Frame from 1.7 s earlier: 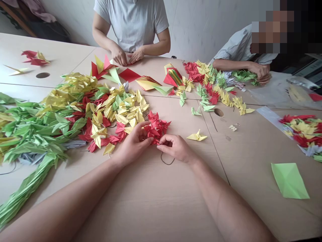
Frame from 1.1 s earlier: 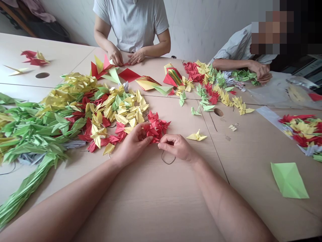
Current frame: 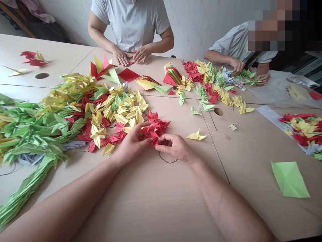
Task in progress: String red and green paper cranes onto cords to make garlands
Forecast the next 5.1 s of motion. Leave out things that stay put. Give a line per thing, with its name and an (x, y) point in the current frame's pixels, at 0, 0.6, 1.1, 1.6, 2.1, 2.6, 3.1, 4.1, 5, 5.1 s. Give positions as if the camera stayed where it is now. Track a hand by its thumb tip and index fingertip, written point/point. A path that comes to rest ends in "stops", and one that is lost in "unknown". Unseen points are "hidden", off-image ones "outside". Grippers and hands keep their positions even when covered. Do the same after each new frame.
string of red paper cranes: (155, 131) (156, 131) (157, 133) (157, 133) (156, 134) (163, 162) (191, 154) (157, 164) stops
left hand: (156, 138)/(153, 124) (158, 145)/(158, 129) (158, 147)/(156, 129) (158, 146)/(158, 129) (155, 140)/(155, 128) (169, 200)/(171, 182) (155, 141)/(167, 133) (117, 175)/(118, 165) (120, 186)/(123, 172) (123, 188)/(126, 165)
right hand: (154, 147)/(155, 145) (155, 145)/(155, 147) (155, 148)/(159, 151) (157, 148)/(162, 151) (153, 150)/(153, 151) (177, 192)/(183, 191) (238, 153)/(237, 155) (209, 160)/(205, 158) stops

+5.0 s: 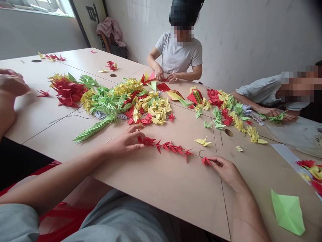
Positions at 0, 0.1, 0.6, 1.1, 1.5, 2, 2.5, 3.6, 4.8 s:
string of red paper cranes: (168, 147) (167, 146) (169, 147) (171, 146) (172, 147) (174, 148) (172, 146) (167, 145) (167, 147)
left hand: (142, 145)/(145, 140) (144, 147)/(148, 137) (151, 156)/(157, 141) (161, 157)/(168, 144) (166, 156)/(173, 144) (174, 159)/(181, 148) (191, 163)/(197, 150) (135, 127)/(133, 123) (141, 143)/(141, 140)
right hand: (206, 160)/(205, 160) (206, 160)/(205, 160) (207, 160)/(204, 160) (208, 160)/(204, 160) (208, 160)/(204, 159) (207, 159)/(204, 159) (208, 159)/(204, 158) (210, 155)/(205, 150) (208, 161)/(206, 161)

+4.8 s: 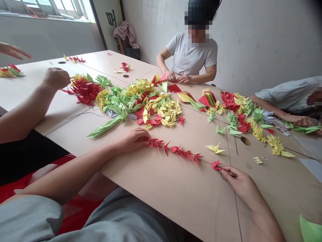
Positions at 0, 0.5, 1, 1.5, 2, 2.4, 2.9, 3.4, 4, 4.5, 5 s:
string of red paper cranes: (176, 150) (176, 150) (177, 150) (177, 150) (180, 151) (181, 152) (178, 149) (172, 145) (180, 156) (170, 141) (179, 130)
left hand: (149, 144)/(150, 141) (151, 150)/(156, 137) (155, 157)/(162, 140) (164, 159)/(169, 147) (173, 162)/(179, 150) (179, 163)/(189, 152) (188, 166)/(198, 159) (208, 178)/(218, 167) (226, 163)/(219, 155) (205, 131)/(218, 110) (204, 121)/(202, 120)
right hand: (220, 170)/(218, 170) (220, 170)/(217, 170) (220, 170)/(215, 167) (219, 169)/(215, 166) (220, 169)/(215, 166) (220, 168)/(215, 165) (220, 168)/(215, 164) (219, 166)/(213, 165) (221, 150)/(214, 153) (226, 127)/(216, 135) (227, 131)/(219, 136)

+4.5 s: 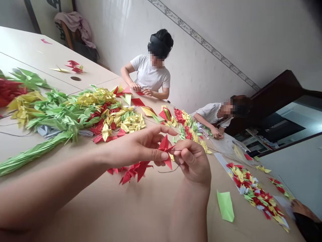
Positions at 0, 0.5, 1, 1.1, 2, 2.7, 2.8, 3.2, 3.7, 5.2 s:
string of red paper cranes: (141, 167) (148, 155) (148, 158) (147, 159) (147, 160) (153, 161) (153, 157) (162, 156) (160, 161) (156, 153)
left hand: (169, 154)/(176, 136) (168, 146)/(166, 145) (170, 148)/(163, 145) (168, 149)/(166, 145) (174, 150)/(164, 144) (166, 145)/(166, 137) (159, 139)/(164, 128) (159, 164)/(169, 144) (163, 157)/(164, 155) (164, 146)/(159, 144)
right hand: (182, 149)/(176, 155) (183, 153)/(178, 157) (166, 153)/(174, 142) (168, 153)/(178, 146) (171, 152)/(175, 143) (170, 143)/(171, 151) (177, 141)/(177, 147) (182, 141)/(182, 147) (186, 143)/(187, 148) (176, 152)/(177, 158)

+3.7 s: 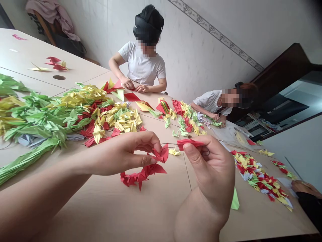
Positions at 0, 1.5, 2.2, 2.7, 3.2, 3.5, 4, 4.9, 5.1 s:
string of red paper cranes: (153, 167) (148, 157) (150, 159) (149, 159) (147, 161) (149, 162) (150, 162) (156, 154) (157, 154)
left hand: (157, 160)/(159, 157) (157, 147)/(152, 145) (157, 152)/(155, 151) (157, 150)/(157, 153) (158, 149)/(155, 145) (158, 150)/(156, 147) (159, 152)/(160, 141) (164, 155)/(163, 149) (163, 157)/(162, 153)
right hand: (183, 143)/(183, 148) (171, 154)/(173, 161) (184, 142)/(182, 146) (180, 152)/(180, 160) (158, 157)/(160, 164) (159, 152)/(162, 161) (159, 149)/(166, 147) (170, 141)/(170, 144) (170, 141)/(171, 144)

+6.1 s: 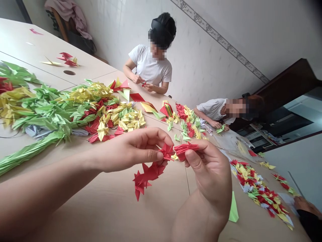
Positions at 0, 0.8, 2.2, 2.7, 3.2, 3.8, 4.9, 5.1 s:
string of red paper cranes: (164, 158) (164, 156) (163, 154) (162, 154) (164, 152) (174, 148) (164, 157) (165, 154)
left hand: (170, 157)/(173, 149) (171, 154)/(170, 147) (171, 154)/(165, 148) (168, 148)/(163, 146) (169, 155)/(165, 136) (160, 170)/(175, 145) (168, 147)/(160, 139) (167, 146)/(162, 142)
right hand: (185, 147)/(183, 153) (174, 158)/(175, 158) (169, 150)/(172, 156) (171, 151)/(170, 157) (165, 152)/(169, 145) (186, 142)/(184, 144) (171, 155)/(173, 159) (170, 150)/(172, 155)

